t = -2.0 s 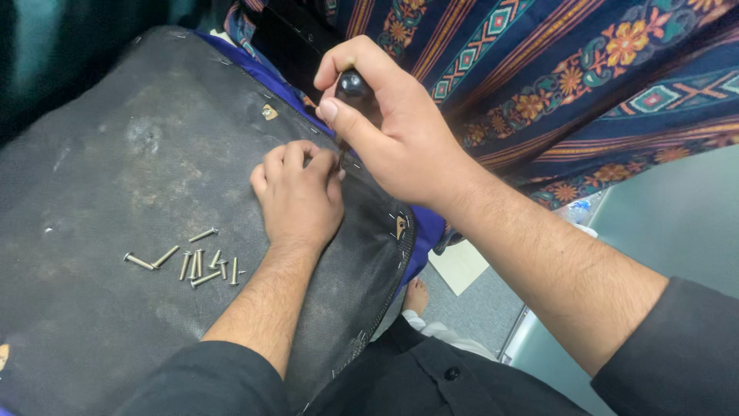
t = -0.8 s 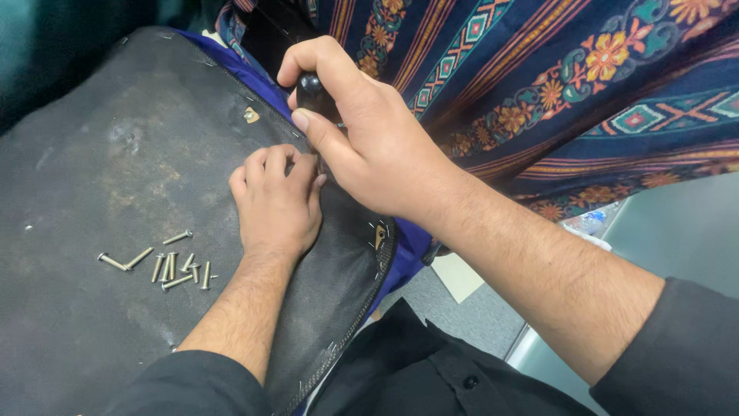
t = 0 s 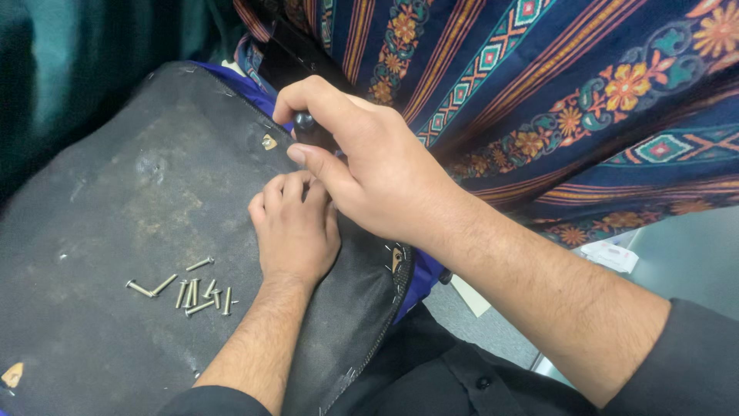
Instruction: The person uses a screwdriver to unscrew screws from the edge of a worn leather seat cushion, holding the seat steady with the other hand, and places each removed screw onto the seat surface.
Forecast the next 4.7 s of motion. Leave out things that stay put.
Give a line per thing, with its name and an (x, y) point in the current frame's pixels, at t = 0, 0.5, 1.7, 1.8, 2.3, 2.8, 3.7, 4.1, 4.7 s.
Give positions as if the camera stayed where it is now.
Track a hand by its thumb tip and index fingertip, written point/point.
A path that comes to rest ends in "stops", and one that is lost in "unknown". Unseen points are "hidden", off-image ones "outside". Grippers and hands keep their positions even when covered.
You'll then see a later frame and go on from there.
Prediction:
black-handled screwdriver: (312, 134) (318, 138) (375, 147) (370, 152) (366, 159) (328, 159) (302, 146) (296, 137) (307, 144)
right hand: (298, 152)/(285, 114) (298, 150)/(291, 113) (378, 133)/(386, 102) (373, 144)/(378, 110) (370, 155)/(371, 124) (317, 163)/(301, 133) (289, 162)/(287, 151) (281, 147)/(264, 119) (276, 157)/(304, 132)

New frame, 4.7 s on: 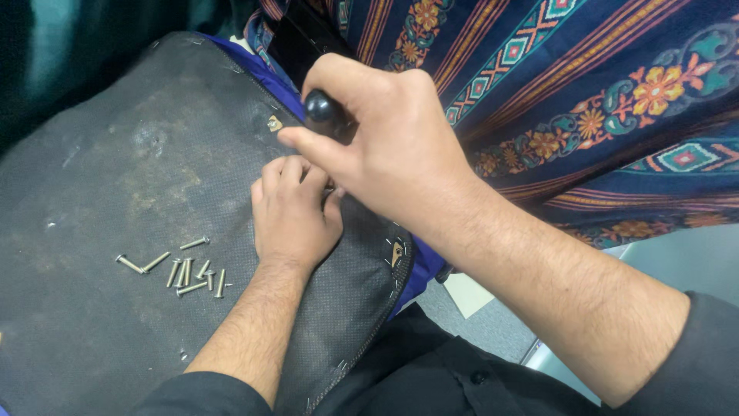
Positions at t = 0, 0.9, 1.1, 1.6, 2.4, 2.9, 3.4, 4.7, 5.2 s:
black-handled screwdriver: (324, 124) (329, 125) (320, 135) (312, 135) (292, 145) (317, 126) (316, 126) (327, 150) (322, 137)
right hand: (291, 135)/(323, 110) (319, 153)/(309, 115) (310, 160)/(304, 120) (292, 152)/(321, 121) (285, 161)/(267, 118) (313, 140)/(301, 106) (315, 149)/(292, 127) (291, 110)/(305, 131) (291, 104)/(290, 108)

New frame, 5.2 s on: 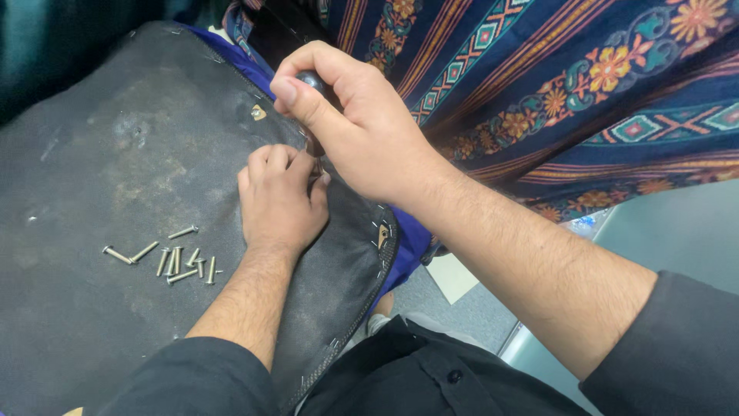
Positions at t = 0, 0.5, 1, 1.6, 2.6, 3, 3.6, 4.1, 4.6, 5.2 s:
black-handled screwdriver: (312, 121) (310, 115) (308, 109) (328, 116) (316, 119) (322, 117) (313, 122) (310, 122) (316, 127) (317, 128)
left hand: (325, 181)/(320, 157) (323, 191)/(317, 161) (326, 180)/(314, 166) (326, 185)/(316, 177) (328, 185)/(316, 173) (329, 184)/(320, 170) (330, 186)/(321, 172) (332, 188)/(321, 173) (332, 188)/(321, 174) (332, 187)/(320, 181)
right hand: (282, 88)/(280, 93) (251, 124)/(271, 143) (279, 111)/(286, 94) (310, 85)/(298, 67) (274, 124)/(289, 112) (294, 81)/(291, 85) (274, 97)/(291, 93) (283, 86)/(277, 97) (299, 78)/(293, 108) (272, 97)/(295, 129)

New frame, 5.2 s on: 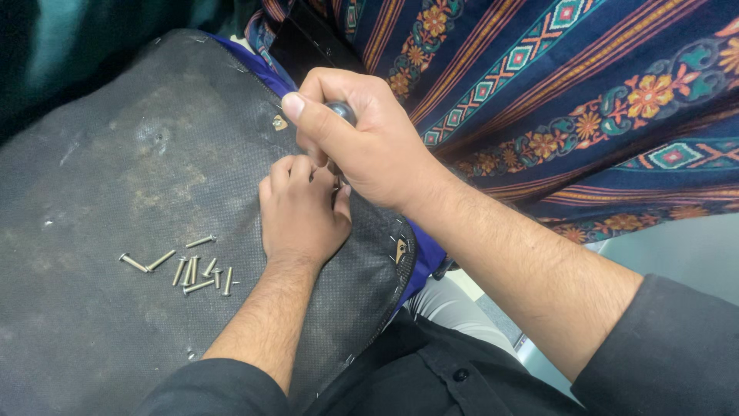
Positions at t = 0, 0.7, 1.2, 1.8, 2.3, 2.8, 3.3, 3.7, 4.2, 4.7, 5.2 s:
black-handled screwdriver: (337, 136) (329, 132) (329, 145) (322, 132) (336, 129) (337, 141) (319, 139) (330, 142) (338, 139) stops
right hand: (294, 104)/(315, 136) (285, 138)/(312, 122) (312, 94)/(306, 136) (308, 123)/(288, 110) (336, 88)/(313, 83) (326, 86)/(323, 93) (302, 84)/(285, 83) (322, 88)/(317, 113) (320, 90)/(319, 93) (329, 77)/(325, 106) (320, 84)/(317, 93)

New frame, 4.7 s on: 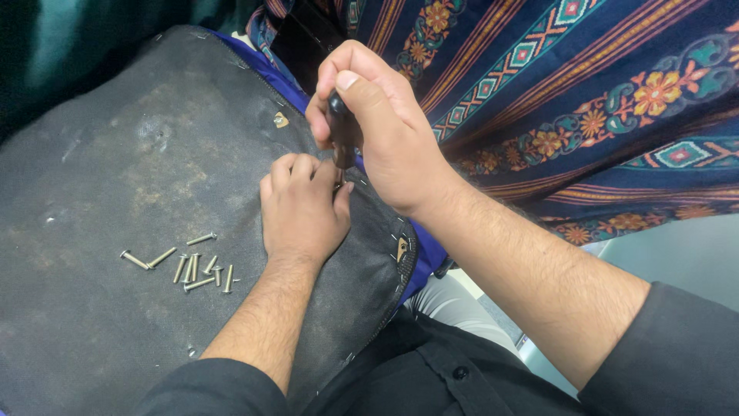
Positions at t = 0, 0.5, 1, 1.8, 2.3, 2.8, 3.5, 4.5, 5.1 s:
black-handled screwdriver: (341, 134) (340, 132) (331, 130) (323, 135) (331, 128) (332, 125) (321, 134) (334, 120) (321, 135)
right hand: (332, 70)/(328, 100) (323, 77)/(319, 87) (291, 98)/(300, 127) (323, 85)/(306, 116) (332, 69)/(296, 94) (304, 100)/(312, 103) (317, 86)/(296, 97) (312, 100)/(310, 96) (317, 97)/(290, 100)

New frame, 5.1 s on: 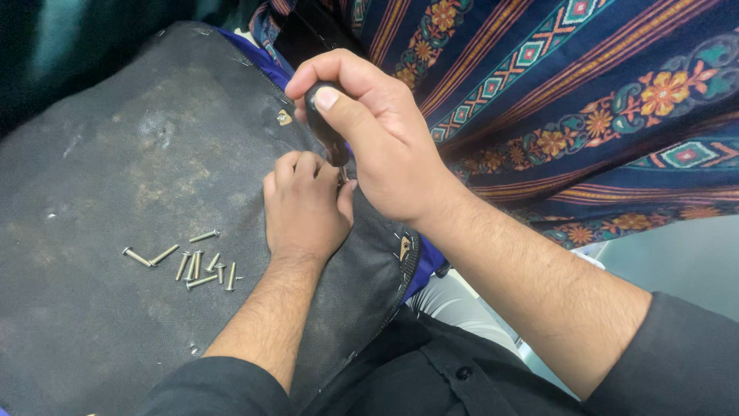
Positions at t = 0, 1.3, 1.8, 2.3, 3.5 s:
right hand: (325, 94)/(297, 98) (332, 85)/(320, 78) (329, 78)/(315, 100) (332, 67)/(309, 108) (335, 101)/(312, 126)

